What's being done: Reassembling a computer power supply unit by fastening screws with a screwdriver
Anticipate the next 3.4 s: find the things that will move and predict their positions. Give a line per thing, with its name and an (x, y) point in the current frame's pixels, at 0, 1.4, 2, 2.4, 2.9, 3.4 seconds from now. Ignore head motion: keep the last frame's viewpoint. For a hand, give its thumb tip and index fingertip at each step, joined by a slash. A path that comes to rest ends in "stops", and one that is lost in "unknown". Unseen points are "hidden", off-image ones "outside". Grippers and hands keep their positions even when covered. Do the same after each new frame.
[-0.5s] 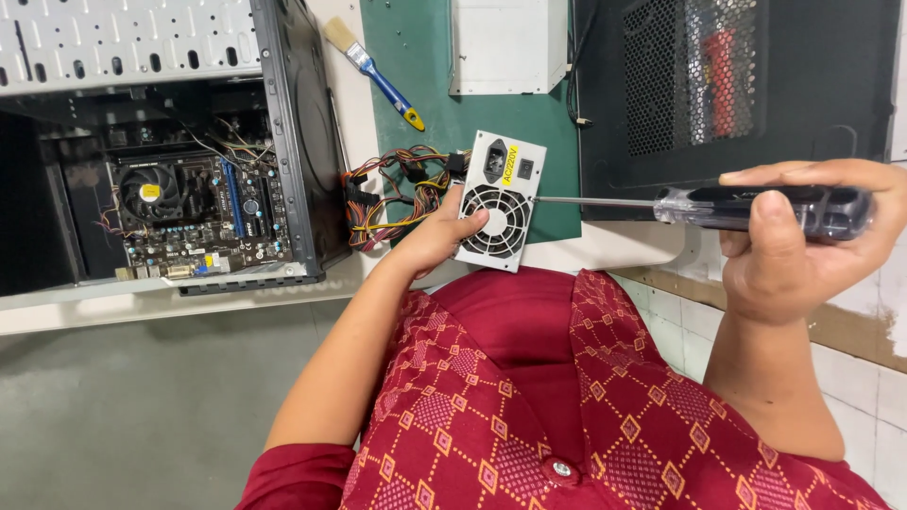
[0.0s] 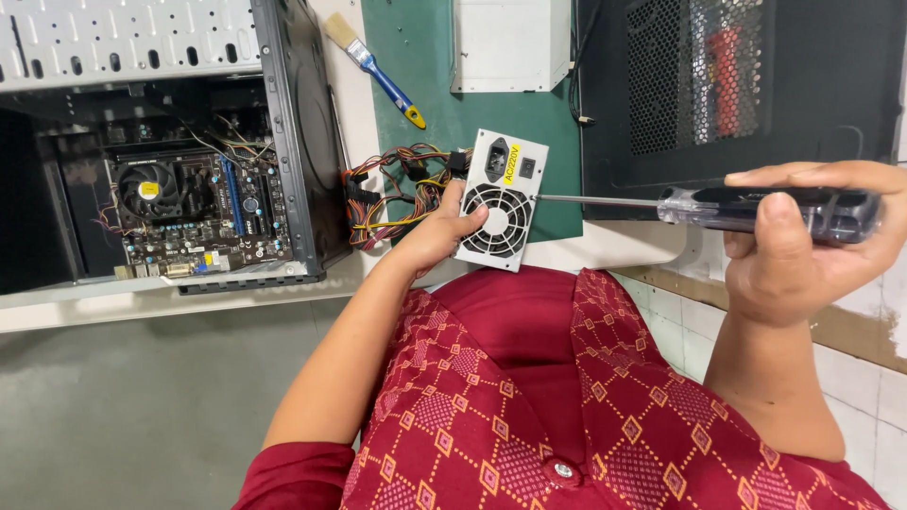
screwdriver with black and clear handle: (720, 208) (709, 208) (698, 204) (677, 230) (691, 188) (685, 173)
right hand: (782, 192)/(809, 181) (768, 192)/(805, 184) (731, 224)/(773, 178) (705, 253)/(711, 236) (747, 191)/(779, 164) (717, 171)/(770, 111)

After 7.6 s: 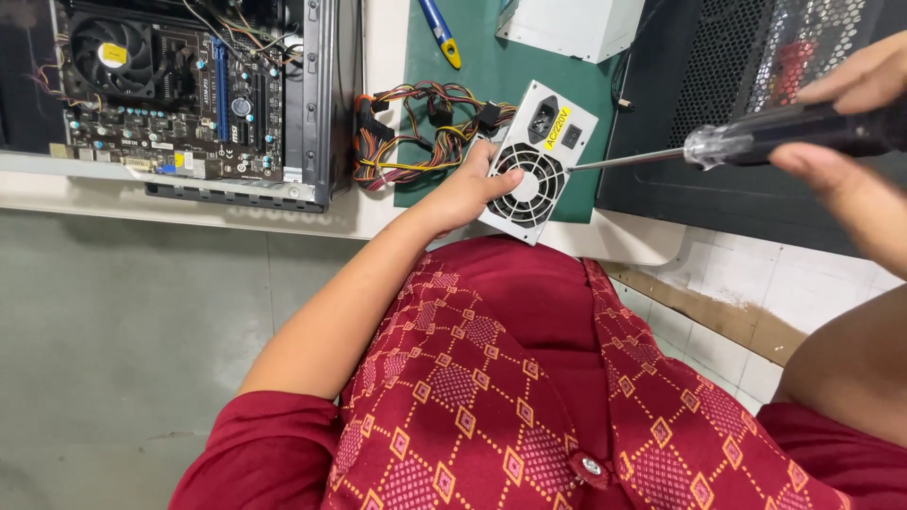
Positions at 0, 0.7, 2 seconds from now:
screwdriver with black and clear handle: (744, 142) (755, 142) (735, 169)
left hand: (519, 173)/(509, 161) (523, 178)/(495, 156) (730, 222)/(759, 185)
right hand: (836, 121)/(792, 118) (789, 132)/(828, 110) (772, 184)/(781, 183)

